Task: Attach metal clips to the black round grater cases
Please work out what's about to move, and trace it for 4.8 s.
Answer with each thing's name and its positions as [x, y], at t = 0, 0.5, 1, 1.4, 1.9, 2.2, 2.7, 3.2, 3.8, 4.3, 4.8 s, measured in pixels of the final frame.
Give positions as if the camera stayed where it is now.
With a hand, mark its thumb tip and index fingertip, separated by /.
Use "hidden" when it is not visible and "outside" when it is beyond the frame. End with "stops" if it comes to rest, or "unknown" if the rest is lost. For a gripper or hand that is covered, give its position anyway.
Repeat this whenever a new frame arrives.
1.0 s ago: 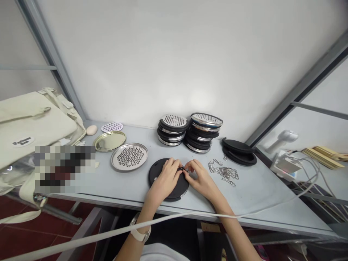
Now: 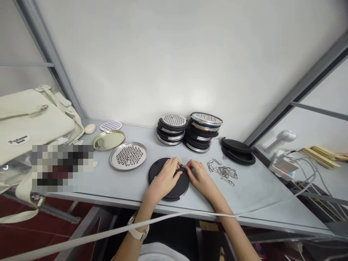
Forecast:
black round grater case: [169, 179] [169, 179] [169, 179] [169, 179] [169, 178] [169, 179] [168, 179] [169, 178] [167, 179] [162, 180] [162, 180]
right hand: [187, 167]/[187, 171] [187, 167]/[184, 169] [188, 168]/[186, 172] [188, 168]/[186, 172] [188, 168]/[187, 171] [188, 167]/[187, 172] [187, 167]/[187, 173] [187, 167]/[186, 173] [186, 168]/[187, 177] [182, 171]/[186, 184] [183, 172]/[185, 183]

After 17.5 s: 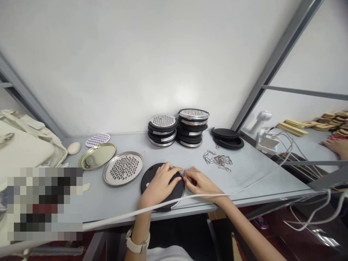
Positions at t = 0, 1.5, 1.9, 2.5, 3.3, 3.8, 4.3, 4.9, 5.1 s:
right hand: [184, 178]/[192, 185] [184, 176]/[192, 184] [183, 176]/[192, 184] [184, 176]/[190, 184] [183, 175]/[187, 184] stops

